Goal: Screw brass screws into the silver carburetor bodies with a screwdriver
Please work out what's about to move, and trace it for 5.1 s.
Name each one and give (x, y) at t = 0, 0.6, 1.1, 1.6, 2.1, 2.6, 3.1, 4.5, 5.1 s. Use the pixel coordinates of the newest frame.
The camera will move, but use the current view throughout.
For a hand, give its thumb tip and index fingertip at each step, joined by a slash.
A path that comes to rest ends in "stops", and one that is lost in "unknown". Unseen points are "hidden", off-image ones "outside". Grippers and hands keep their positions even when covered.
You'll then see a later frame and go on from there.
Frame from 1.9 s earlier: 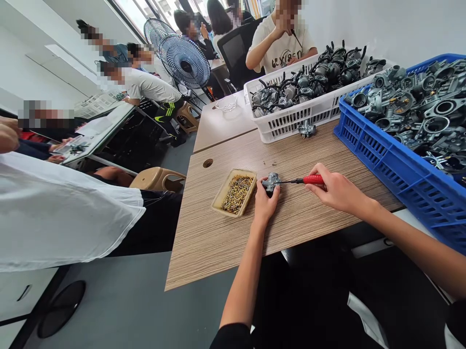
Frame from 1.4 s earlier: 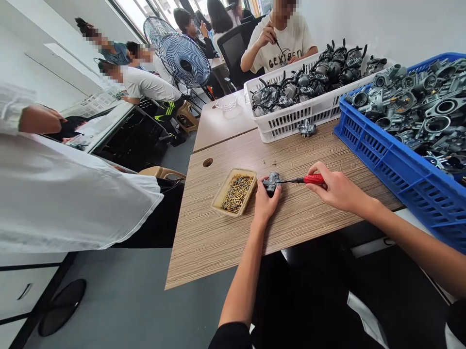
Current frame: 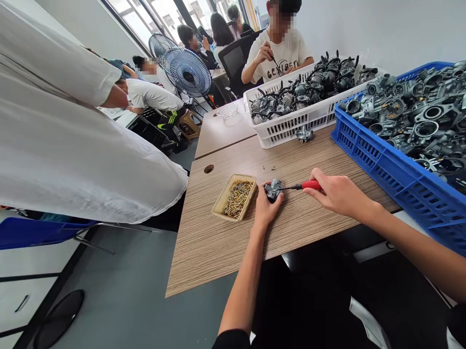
red-handled screwdriver: (303, 185) (302, 187) (303, 187) (302, 187) (303, 186) (303, 186) (314, 173) (301, 183) (291, 184)
silver carburetor body: (273, 190) (273, 190) (273, 190) (273, 190) (272, 189) (272, 189) (276, 188) (282, 191) (299, 192)
left hand: (282, 194)/(272, 184) (281, 194)/(272, 184) (281, 193)/(272, 185) (281, 193)/(272, 185) (281, 193)/(272, 185) (281, 192)/(272, 184) (281, 192)/(274, 184) (281, 192)/(279, 184) (291, 194)/(295, 185)
right hand: (306, 189)/(312, 186) (307, 191)/(309, 185) (306, 190)/(311, 186) (307, 190)/(312, 186) (306, 190)/(312, 186) (307, 190)/(312, 186) (318, 174)/(322, 173) (308, 189)/(307, 180) (296, 203)/(296, 176)

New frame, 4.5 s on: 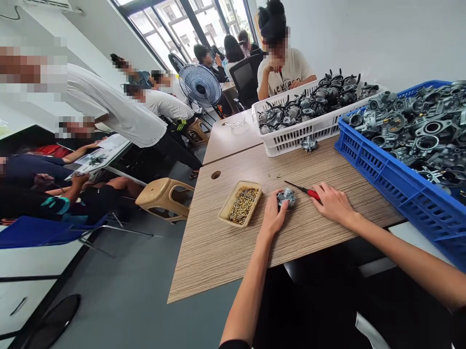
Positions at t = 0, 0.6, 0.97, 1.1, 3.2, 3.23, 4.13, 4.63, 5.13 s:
red-handled screwdriver: (306, 191) (294, 192) stops
silver carburetor body: (286, 199) (303, 200) (302, 200) (304, 200) hidden hidden hidden hidden hidden
silver carburetor body: hidden hidden hidden hidden hidden hidden (379, 100) (292, 186) (292, 200)
left hand: (286, 200)/(284, 191) (296, 202)/(299, 193) (291, 199)/(296, 194) (291, 200)/(297, 194) (297, 202)/(303, 197) (297, 202)/(303, 197) (303, 200)/(302, 194) (287, 194)/(289, 190) (232, 199)/(239, 194)
right hand: (312, 197)/(311, 188) (301, 211)/(300, 184) (296, 215)/(298, 187) (297, 214)/(298, 188) outside outside (366, 110)/(373, 90) (295, 195)/(289, 177) (291, 210)/(287, 191)

